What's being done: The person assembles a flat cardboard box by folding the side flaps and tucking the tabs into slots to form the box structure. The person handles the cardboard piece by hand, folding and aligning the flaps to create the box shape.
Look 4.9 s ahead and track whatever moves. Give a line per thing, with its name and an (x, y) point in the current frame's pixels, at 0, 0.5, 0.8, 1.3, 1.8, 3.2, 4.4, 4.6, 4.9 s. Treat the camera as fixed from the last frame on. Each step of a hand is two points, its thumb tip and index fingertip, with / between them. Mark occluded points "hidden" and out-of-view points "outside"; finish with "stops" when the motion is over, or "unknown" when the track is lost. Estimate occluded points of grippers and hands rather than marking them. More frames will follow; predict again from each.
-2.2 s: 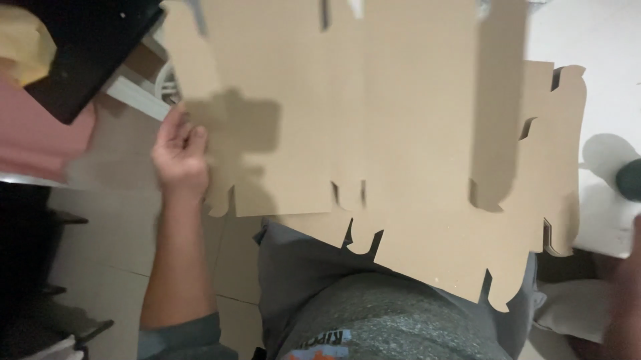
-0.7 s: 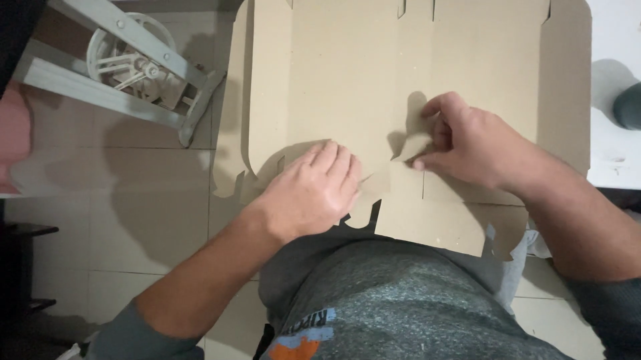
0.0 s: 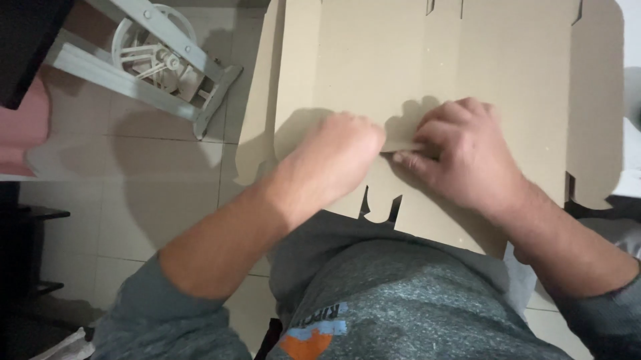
brown cardboard box blank: (441, 78) (458, 86) (459, 84) (456, 84) (472, 63) (451, 58) (452, 60) (452, 55) (428, 64)
left hand: (366, 151)/(366, 147) (379, 168)/(357, 88) (349, 166)/(330, 81) (365, 162)/(359, 71) (331, 157)/(340, 148) (379, 135)/(358, 21) (385, 151)/(417, 24) (423, 144)/(444, 46) (398, 128)/(392, 130)
right hand: (402, 166)/(417, 146) (397, 169)/(434, 76) (415, 165)/(451, 65) (426, 202)/(461, 102) (500, 145)/(509, 141) (457, 138)/(497, 60) (454, 140)/(497, 58) (465, 130)/(502, 54) (488, 186)/(514, 107)

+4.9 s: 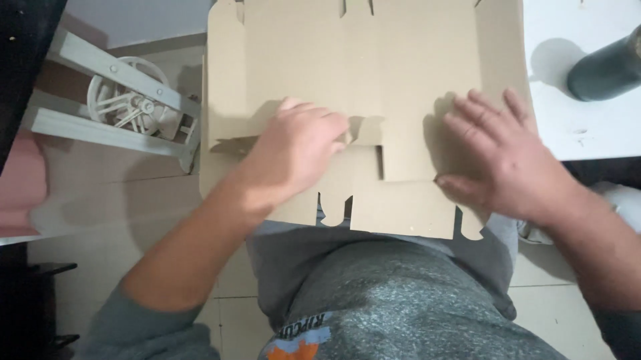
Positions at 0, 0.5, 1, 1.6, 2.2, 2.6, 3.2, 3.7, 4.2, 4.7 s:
brown cardboard box blank: (363, 76) (333, 80) (325, 79) (312, 78) (307, 70) (323, 77) (321, 81) (321, 75) (347, 90) (360, 77)
left hand: (345, 139)/(340, 141) (322, 156)/(341, 129) (392, 146)/(373, 128) (414, 154)/(397, 76) (418, 143)/(405, 116) (431, 142)/(416, 133) (418, 155)/(402, 98) (413, 155)/(405, 132) (374, 225)/(368, 219) (246, 192)/(257, 176)
right hand: (442, 181)/(449, 105) (431, 167)/(416, 139) (426, 129)/(433, 105) (431, 133)/(445, 94) (462, 176)/(458, 111) (462, 147)/(470, 135) (455, 151)/(485, 117) (472, 135)/(504, 97) (483, 97)/(485, 79) (391, 209)/(382, 220)

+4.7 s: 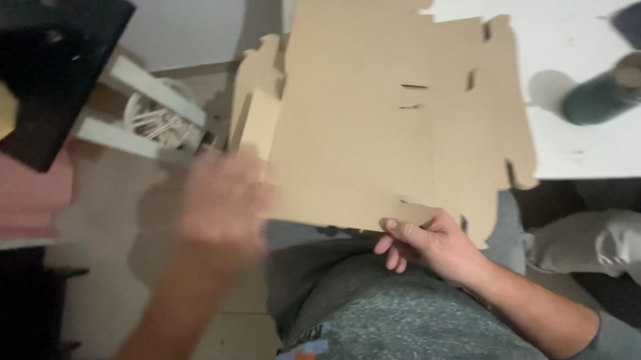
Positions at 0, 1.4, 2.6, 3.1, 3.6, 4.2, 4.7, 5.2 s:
brown cardboard box blank: (366, 105) (399, 115) (399, 111) (383, 100) (378, 89) (382, 94) (368, 92) (372, 94)
left hand: (263, 202)/(274, 188) (316, 199)/(310, 194) (330, 195)/(336, 170) (336, 187)/(339, 175) (332, 166)/(308, 147) (360, 168)/(335, 116) (375, 141)/(366, 132) (370, 148)/(368, 125)
right hand: (393, 223)/(384, 233) (380, 209)/(357, 174) (366, 189)/(354, 164) (373, 174)/(370, 156) (376, 144)/(383, 112) (388, 153)/(400, 109) (406, 172)/(398, 128) (397, 145)/(406, 136)

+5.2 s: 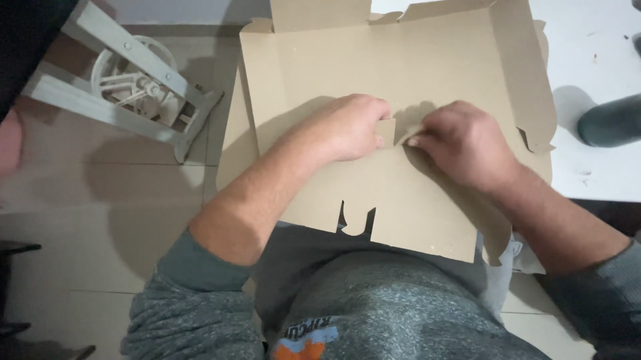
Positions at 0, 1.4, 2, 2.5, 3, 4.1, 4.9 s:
brown cardboard box blank: (393, 85) (390, 85) (380, 94) (367, 91) (363, 94) (377, 83) (364, 94)
left hand: (384, 142)/(383, 117) (390, 156)/(371, 87) (384, 162)/(400, 149) (421, 150)/(415, 151) (437, 177)/(429, 122) (462, 153)/(450, 140) (450, 170)/(433, 151)
right hand: (412, 142)/(423, 134) (400, 142)/(425, 111) (461, 185)/(448, 150) (458, 160)/(462, 157) (457, 166)/(477, 135) (512, 190)/(499, 158) (478, 166)/(512, 147)

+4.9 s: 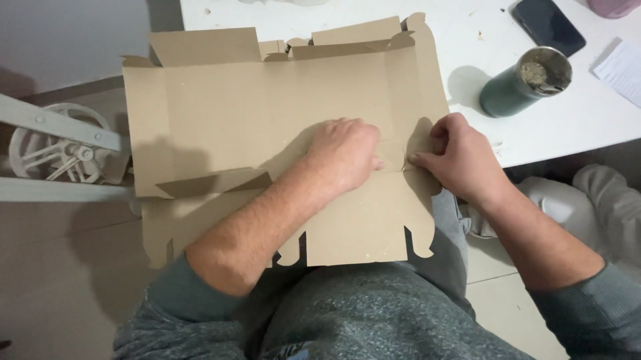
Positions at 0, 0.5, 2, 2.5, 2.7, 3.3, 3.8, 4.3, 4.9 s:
brown cardboard box blank: (282, 116) (286, 118) (278, 115) (279, 118) (277, 120) (275, 117) (272, 114) (275, 113) (266, 114)
left hand: (381, 172)/(362, 156) (376, 172)/(360, 145) (368, 156)/(367, 165) (366, 171)/(373, 174) (363, 169)/(369, 171) (362, 168)/(364, 174) (355, 172)/(353, 179) (357, 167)/(353, 176) (358, 169)/(356, 166)
right hand: (410, 161)/(438, 134) (423, 167)/(442, 142) (396, 181)/(401, 184) (393, 166)/(397, 166) (401, 163)/(409, 164) (401, 170)/(404, 171) (406, 167)/(404, 169) (402, 169)/(401, 169) (389, 169)/(390, 174)

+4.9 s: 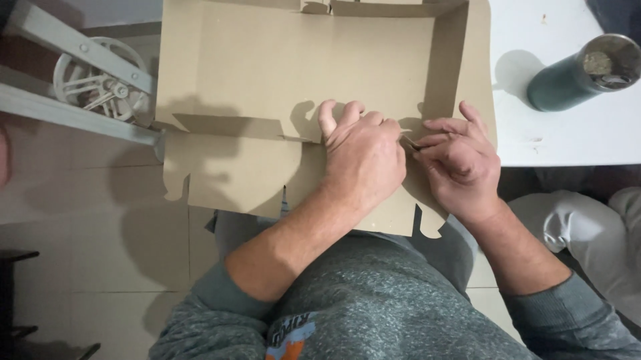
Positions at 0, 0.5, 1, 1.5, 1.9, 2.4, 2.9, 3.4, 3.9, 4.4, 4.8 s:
brown cardboard box blank: (309, 74) (306, 71) (303, 76) (307, 75) (306, 71) (312, 96) (300, 147) (287, 144) stops
left hand: (395, 145)/(393, 142) (394, 141)/(391, 136) (388, 147)/(391, 144) (379, 148)/(394, 150) (413, 145)/(398, 150) (396, 50)/(408, 52) (400, 104)/(405, 104) (396, 113)/(399, 113) (403, 105)/(398, 107) (402, 104)/(396, 105) (414, 106)/(398, 103)
right hand: (425, 151)/(427, 156) (423, 148)/(428, 157) (419, 151)/(430, 154) (433, 152)/(452, 139) (414, 152)/(433, 147) (465, 78)/(490, 53) (444, 118)/(446, 113) (445, 119)/(439, 114) (444, 107)/(442, 110) (430, 107)/(429, 110) (423, 116)/(424, 104)

